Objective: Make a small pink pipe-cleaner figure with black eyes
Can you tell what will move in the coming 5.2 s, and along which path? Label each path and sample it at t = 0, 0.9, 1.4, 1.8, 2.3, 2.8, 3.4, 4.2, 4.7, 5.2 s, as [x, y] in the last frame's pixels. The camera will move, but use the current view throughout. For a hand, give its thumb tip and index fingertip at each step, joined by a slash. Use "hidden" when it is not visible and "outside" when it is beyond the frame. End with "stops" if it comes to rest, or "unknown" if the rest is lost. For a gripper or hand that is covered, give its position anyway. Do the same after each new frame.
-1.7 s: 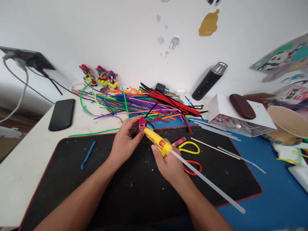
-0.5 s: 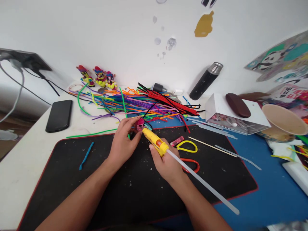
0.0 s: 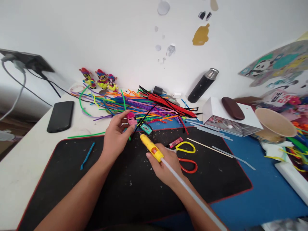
yellow hot glue gun: [152, 148] [134, 161] [138, 159] stops
pink pipe-cleaner figure head: [138, 124] [132, 120] [138, 123] [139, 124] [140, 125] [141, 126] [142, 127] [144, 128] [145, 128] [146, 130]
pink lighter: [176, 142] [176, 142] hidden hidden hidden hidden hidden [172, 136] [172, 136] [178, 138]
right hand: [148, 153]/[150, 152] [144, 161]/[144, 153] [171, 146]/[169, 146] [169, 146]/[166, 146] [170, 146]/[169, 148] [172, 146]/[171, 149] [170, 142]/[169, 143] [171, 147]/[168, 147] [172, 147]/[172, 149] [174, 151]/[174, 149]

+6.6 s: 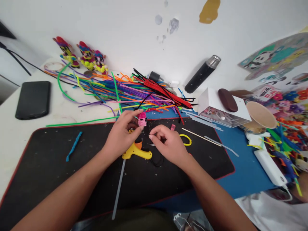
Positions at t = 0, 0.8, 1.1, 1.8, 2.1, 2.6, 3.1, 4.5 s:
left hand: [142, 126]/[145, 111] [141, 128]/[148, 114] [142, 128]/[149, 115] [142, 129]/[149, 116] [142, 129]/[150, 116] [142, 129]/[149, 116] [142, 129]/[150, 116] [147, 128]/[146, 111]
right hand: [152, 136]/[152, 137] [147, 127]/[145, 128] [147, 127]/[145, 128] [147, 127]/[146, 127] [147, 127]/[146, 127] [147, 127]/[146, 128] [148, 128]/[147, 129] [148, 124]/[146, 127]

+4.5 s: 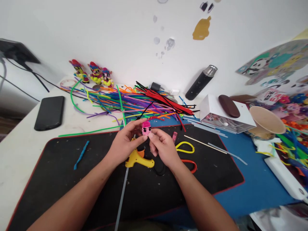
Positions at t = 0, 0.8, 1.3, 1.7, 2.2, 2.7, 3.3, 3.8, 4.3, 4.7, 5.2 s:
left hand: [148, 136]/[147, 120] [148, 134]/[148, 123] [148, 133]/[149, 123] [149, 135]/[149, 123] [149, 134]/[149, 124] [151, 141]/[152, 123] stops
right hand: [149, 132]/[147, 135] [149, 134]/[148, 137] [149, 135]/[148, 138] [150, 135]/[149, 138] [150, 135]/[149, 138] [150, 135]/[150, 138] [155, 132]/[151, 137] stops

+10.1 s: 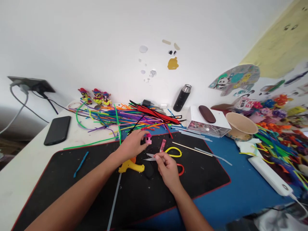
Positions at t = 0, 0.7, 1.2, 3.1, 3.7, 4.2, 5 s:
right hand: [157, 154]/[153, 159] [155, 156]/[153, 161] [154, 158]/[151, 163] [151, 160]/[148, 163] stops

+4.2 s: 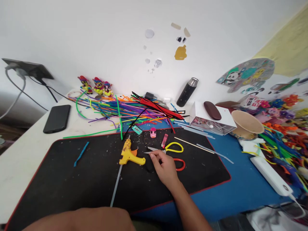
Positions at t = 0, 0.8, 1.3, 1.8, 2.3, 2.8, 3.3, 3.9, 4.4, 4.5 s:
short pale pink pipe cleaner: hidden hidden hidden hidden [117, 117] [133, 127] [134, 125] [137, 129] stops
right hand: [152, 154]/[149, 156] [152, 154]/[149, 157] [151, 154]/[149, 157] [151, 154]/[149, 158] [152, 153]/[149, 157] [143, 140]/[141, 141] [137, 125]/[135, 129] [141, 127]/[137, 129] stops

